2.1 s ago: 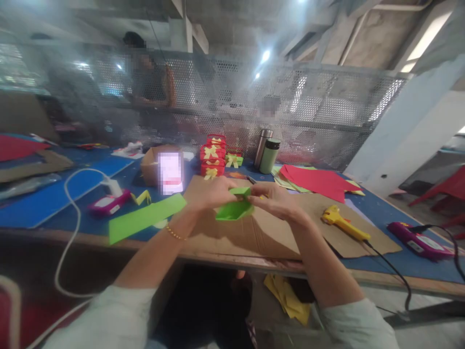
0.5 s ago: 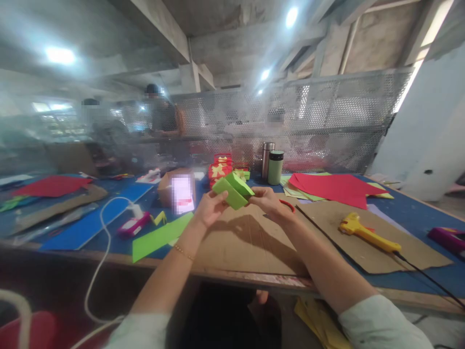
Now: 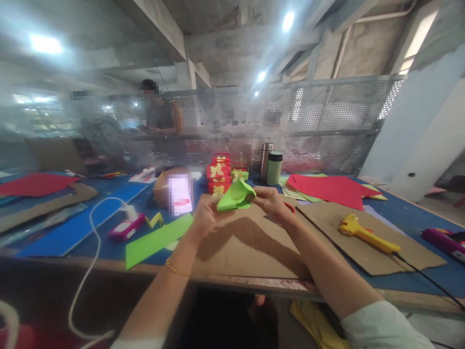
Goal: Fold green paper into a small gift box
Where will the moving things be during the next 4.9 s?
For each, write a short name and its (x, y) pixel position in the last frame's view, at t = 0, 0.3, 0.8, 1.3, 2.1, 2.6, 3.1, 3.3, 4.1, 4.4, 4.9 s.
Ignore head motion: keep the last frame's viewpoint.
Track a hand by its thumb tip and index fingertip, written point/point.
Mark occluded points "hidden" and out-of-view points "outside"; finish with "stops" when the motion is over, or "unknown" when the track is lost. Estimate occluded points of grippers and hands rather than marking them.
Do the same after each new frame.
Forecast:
folded green paper box: (236, 196) (242, 202) (237, 209) (238, 212) (234, 219) (237, 217) (237, 221) (237, 222) (240, 227) stops
left hand: (240, 215)/(237, 202) (242, 223)/(240, 200) (234, 201)/(231, 211) (228, 204)/(224, 215) (231, 210)/(222, 221) (231, 218)/(223, 230) (233, 222)/(223, 232) (234, 223)/(226, 232) (233, 224)/(226, 233) (234, 226)/(225, 234) (229, 229)/(221, 235)
right hand: (244, 199)/(249, 204) (248, 196)/(251, 203) (244, 201)/(248, 207) (249, 208)/(250, 213) (236, 219)/(236, 222) (238, 219)/(236, 221) (236, 221)/(230, 226) (238, 220)/(227, 227) (237, 221)/(232, 228) (237, 218)/(237, 226) (244, 219)/(226, 197)

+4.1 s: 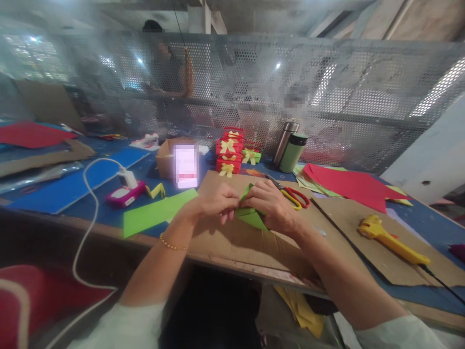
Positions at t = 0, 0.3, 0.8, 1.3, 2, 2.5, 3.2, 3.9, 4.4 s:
folded green paper box: (251, 211) (252, 213) (254, 212) (256, 211) (256, 212) (259, 211) (260, 198) (255, 194) (256, 197)
left hand: (242, 206)/(234, 215) (243, 209)/(233, 216) (238, 211)/(229, 217) (233, 211)/(226, 213) (237, 210)/(226, 211) unknown
right hand: (248, 204)/(241, 210) (249, 201)/(246, 209) (255, 202)/(238, 176) (254, 206)/(237, 180) (252, 205)/(237, 186) (249, 202)/(236, 183) (260, 194)/(252, 164) (267, 185)/(258, 178) (263, 195)/(265, 195)

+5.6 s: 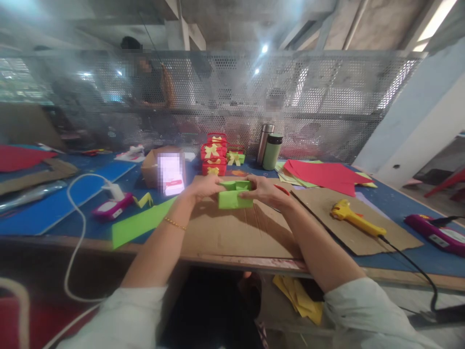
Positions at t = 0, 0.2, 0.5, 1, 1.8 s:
folded green paper box: (235, 195) (236, 195) (236, 194) (233, 186) (238, 181)
left hand: (229, 194)/(228, 195) (232, 190)/(230, 193) (232, 195)/(237, 188) (230, 189)/(233, 183) (230, 188)/(226, 185)
right hand: (237, 197)/(238, 189) (237, 196)/(240, 191) (237, 195)/(241, 190) (238, 193)/(236, 186) (240, 185)/(244, 185)

